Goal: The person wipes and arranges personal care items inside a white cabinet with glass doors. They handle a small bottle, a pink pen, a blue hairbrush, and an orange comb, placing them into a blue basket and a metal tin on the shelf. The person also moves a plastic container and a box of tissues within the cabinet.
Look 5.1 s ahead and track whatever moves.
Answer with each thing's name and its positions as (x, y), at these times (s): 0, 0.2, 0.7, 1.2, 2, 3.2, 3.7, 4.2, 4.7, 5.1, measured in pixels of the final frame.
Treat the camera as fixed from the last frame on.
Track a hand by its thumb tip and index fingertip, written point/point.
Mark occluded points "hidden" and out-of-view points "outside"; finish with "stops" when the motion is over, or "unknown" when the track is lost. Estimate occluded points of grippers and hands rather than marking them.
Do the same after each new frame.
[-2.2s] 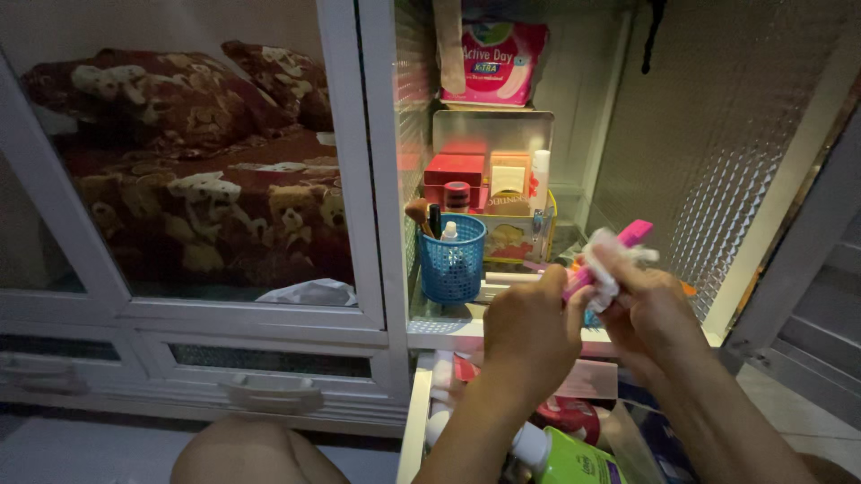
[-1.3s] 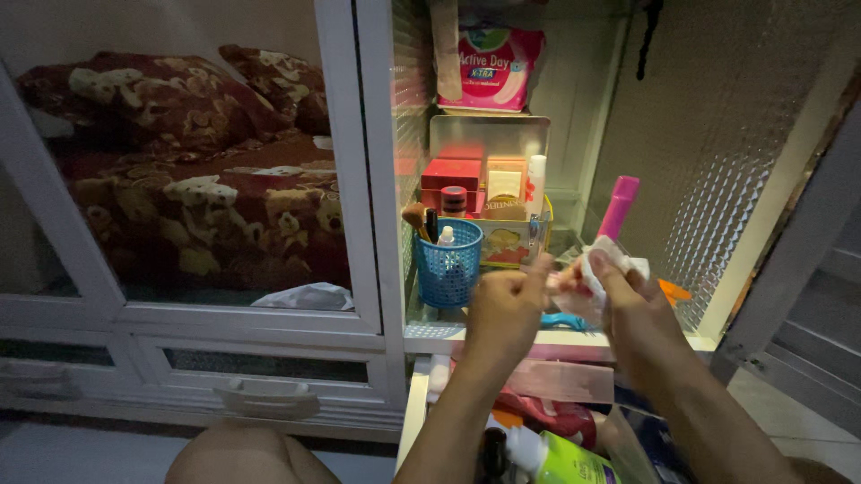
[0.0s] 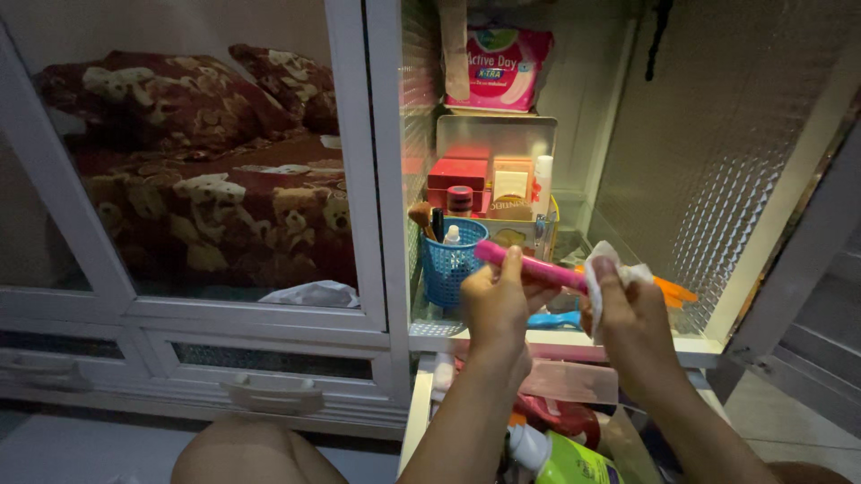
bright pink cosmetic tube: (533, 268) (520, 251) (508, 164) (447, 220) (454, 215) stops
white wipe: (608, 276) (606, 262) (574, 121) (460, 209) (614, 277) (624, 259) (573, 239) (562, 245) (614, 248) (590, 244)
beige cosmetic tube with purple band: (522, 282) (522, 282) (522, 282) (522, 282) hidden (536, 302) (560, 300) (556, 290) (594, 299) (576, 300)
left hand: (514, 247)/(533, 261) (535, 248)/(521, 249) (539, 292)/(504, 256) (530, 311)/(509, 280) (529, 300)/(530, 287) (545, 300)/(548, 315) (561, 273)/(576, 310) (570, 295)/(573, 318) (592, 302)/(583, 330) (562, 282)/(578, 328)
right hand: (601, 266)/(583, 302) (595, 251)/(573, 240) (540, 127)/(531, 132) (455, 222)/(458, 222) (632, 279)/(638, 270) (618, 265)/(626, 269) (599, 268)/(582, 254) (594, 262)/(576, 253) (642, 259)/(625, 249) (610, 251)/(559, 264)

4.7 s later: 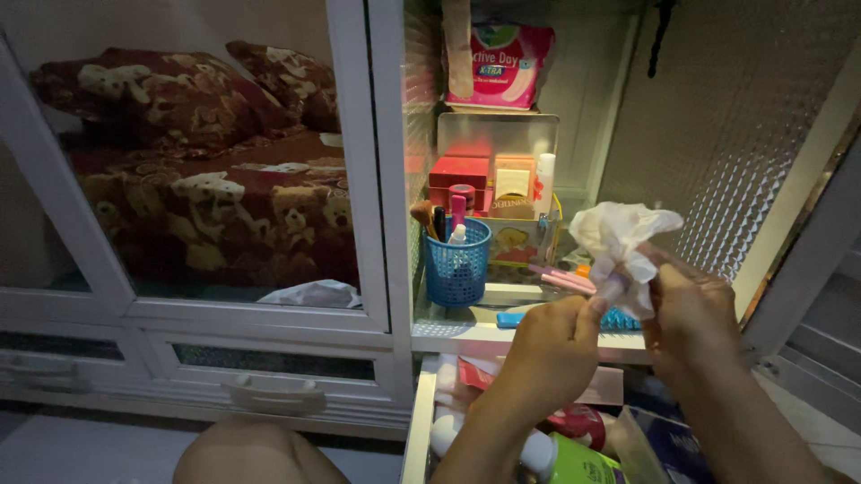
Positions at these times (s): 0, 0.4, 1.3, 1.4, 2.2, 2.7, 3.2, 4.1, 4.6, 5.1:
white wipe: (619, 246) (595, 242) (628, 235) (642, 234) (600, 253) (618, 234) (623, 245) (620, 243) (603, 275) (601, 268)
beige cosmetic tube with purple band: (600, 298) (582, 300) (593, 292) (604, 295) (590, 258) (585, 246) (610, 275) (630, 235) (558, 260) (547, 250)
left hand: (597, 301)/(588, 329) (567, 281)/(583, 328) (578, 269)/(590, 314) (596, 271)/(604, 322) (577, 266)/(580, 311) (586, 268)/(599, 286) (615, 313)/(608, 322) (592, 276)/(605, 314) (576, 251)/(564, 269) (544, 244)/(541, 252)
right hand: (648, 257)/(630, 248) (615, 250)/(563, 262) (636, 238)/(573, 241) (641, 232)/(603, 244) (619, 240)/(568, 285) (622, 248)/(575, 235) (628, 230)/(591, 254) (616, 259)/(585, 250) (592, 273)/(575, 333) (604, 264)/(581, 322)

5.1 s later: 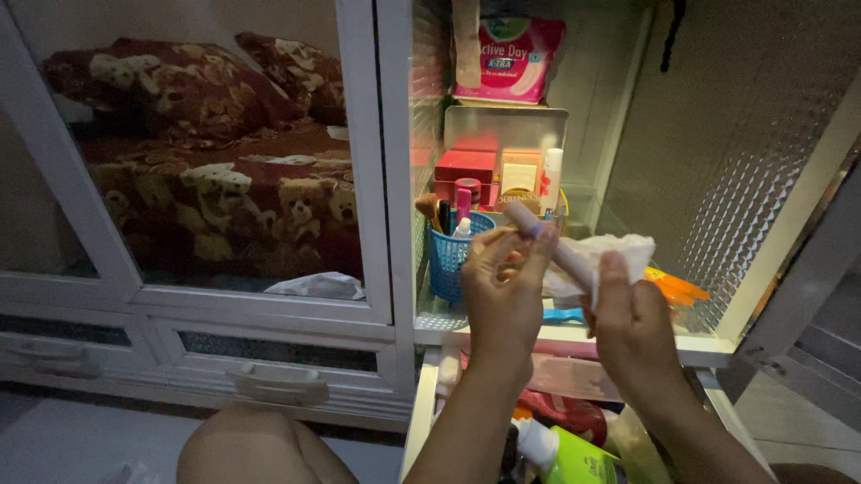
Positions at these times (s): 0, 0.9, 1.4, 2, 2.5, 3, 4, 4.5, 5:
white wipe: (605, 262) (646, 249) (581, 275) (664, 242) (591, 246) (635, 234) (657, 292) (654, 262) (662, 235)
beige cosmetic tube with purple band: (552, 243) (529, 262) (529, 270) (563, 265) (576, 283) (571, 260) (581, 275) (581, 274) (590, 269)
left hand: (548, 237)/(545, 246) (520, 252)/(545, 249) (533, 259)/(564, 259) (551, 259)/(577, 247) (595, 295)/(587, 287) (554, 263)/(570, 308) (591, 291)/(566, 309) (570, 263)/(558, 324) (581, 265)/(557, 326)
right hand: (608, 259)/(584, 316) (611, 288)/(614, 270) (600, 270)/(598, 255) (685, 257)/(662, 250) (610, 264)/(584, 271) (659, 255)/(634, 261) (590, 221)/(618, 284) (618, 227)/(596, 239) (615, 244)/(600, 237)

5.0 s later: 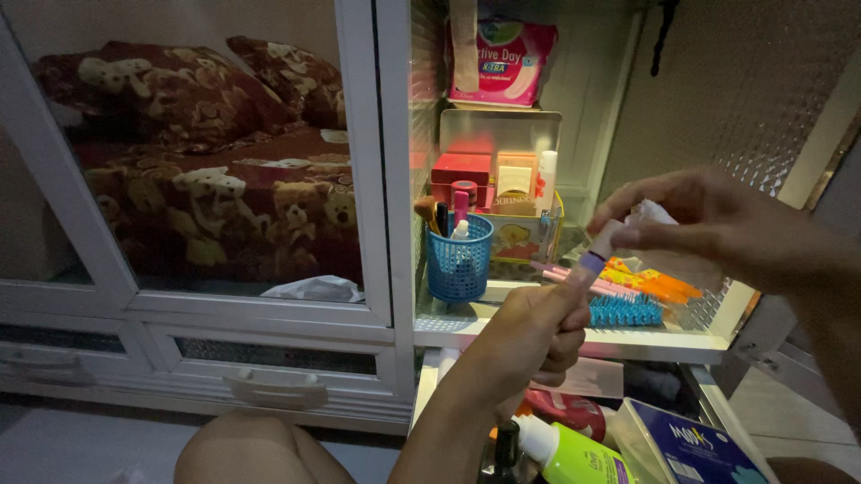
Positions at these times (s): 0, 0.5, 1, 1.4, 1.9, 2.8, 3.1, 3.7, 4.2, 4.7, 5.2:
white wipe: (657, 235) (638, 289) (654, 289) (670, 290) (623, 287) (640, 289) (631, 251) (618, 274) (631, 279) (638, 266) (635, 268)
beige cosmetic tube with purple band: (587, 269) (564, 255) (565, 253) (605, 250) (583, 250) (592, 253) (577, 250) (583, 252) (583, 255) (587, 243) (586, 242)
left hand: (578, 265)/(555, 326) (587, 270)/(582, 287) (605, 280)/(584, 303) (607, 256)/(615, 285) (588, 254)/(592, 271) (577, 249)/(593, 300) (559, 242)/(580, 298) (570, 248)/(574, 300) (574, 250)/(579, 306) (569, 229)/(584, 305) (579, 242)/(604, 264)
right hand: (610, 244)/(596, 237) (589, 250)/(584, 265) (761, 262)/(752, 252) (683, 264)/(675, 251) (613, 242)/(618, 232) (633, 246)/(647, 236) (646, 211)/(662, 200) (612, 252)/(621, 227) (620, 251)/(624, 239) (657, 242)/(668, 228) (611, 241)/(616, 225)

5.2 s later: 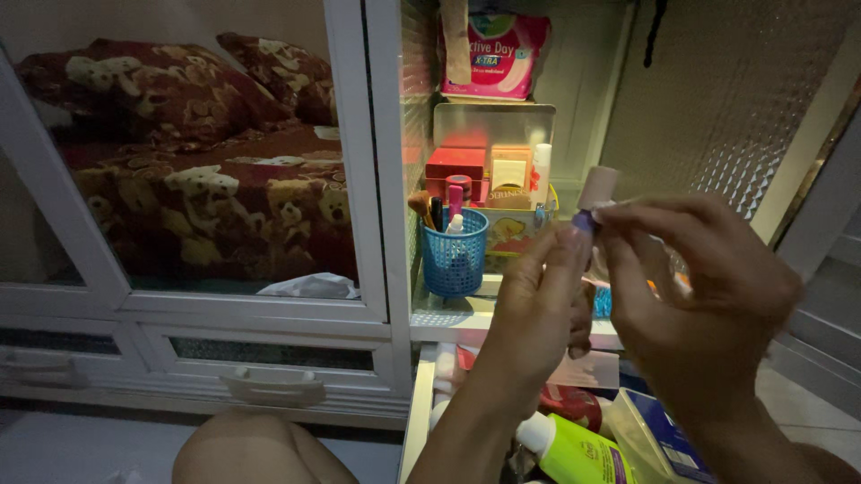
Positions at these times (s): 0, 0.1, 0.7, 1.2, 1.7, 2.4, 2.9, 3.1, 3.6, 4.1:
white wipe: (632, 255) (626, 257) (603, 270) (597, 269) (609, 283) (595, 276) (597, 280) (592, 285) (613, 282) (600, 265)
beige cosmetic tube with purple band: (583, 231) (580, 235) (575, 246) (569, 255) (559, 258) (561, 247) (565, 252) (564, 252) (567, 247) (563, 242)
left hand: (575, 231)/(601, 253) (569, 235)/(598, 253) (551, 238)/(580, 289) (538, 243)/(571, 298) (549, 252)/(562, 282) (552, 242)/(562, 278) (548, 250)/(573, 281) (552, 248)/(578, 280) (542, 236)/(581, 286) (559, 239)/(565, 257)
right hand: (608, 229)/(613, 212) (608, 233)/(610, 209) (609, 246)/(602, 232) (605, 256)/(595, 239) (612, 243)/(611, 223) (578, 252)/(583, 230) (590, 250)/(587, 238) (593, 249)/(587, 239) (622, 243)/(623, 233) (595, 240)/(595, 226)

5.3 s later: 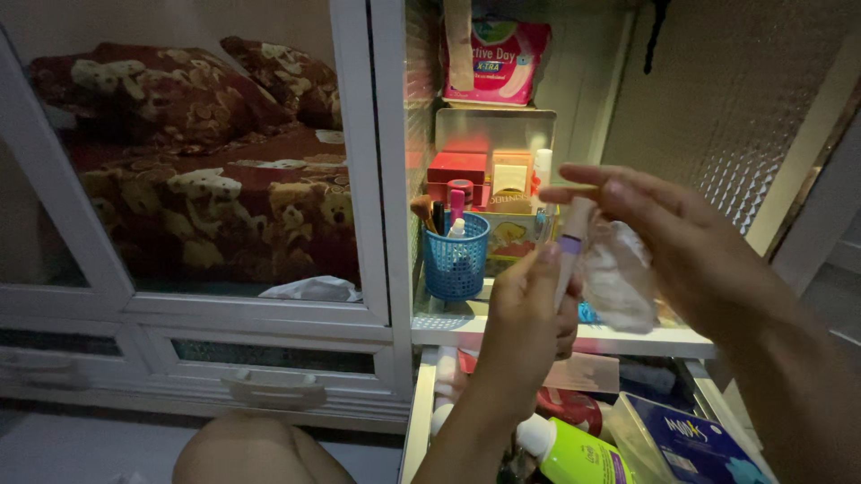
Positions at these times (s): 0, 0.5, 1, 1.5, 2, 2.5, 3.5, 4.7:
white wipe: (619, 276) (660, 288) (656, 285) (613, 290) (576, 246) (503, 223) (603, 235) (648, 267)
beige cosmetic tube with purple band: (568, 253) (573, 278) (564, 264) (538, 245) (502, 233) (465, 215) (441, 224) (441, 224)
light pink pen: hidden (553, 274) (553, 274) (553, 274) (553, 274) (553, 274) (553, 274) (591, 233)
left hand: (549, 247)/(574, 289) (556, 261)/(577, 310) (547, 249)/(563, 301) (526, 241)/(523, 278) (485, 235)/(476, 238) (468, 272)/(446, 244) (503, 270)/(495, 256) (564, 260)/(556, 259)
right hand: (603, 194)/(583, 209) (586, 237)/(598, 254) (591, 218)/(579, 228) (541, 211)/(547, 256) (509, 200)/(511, 217) (459, 200)/(458, 193) (585, 178)/(574, 177) (651, 258)/(653, 238)

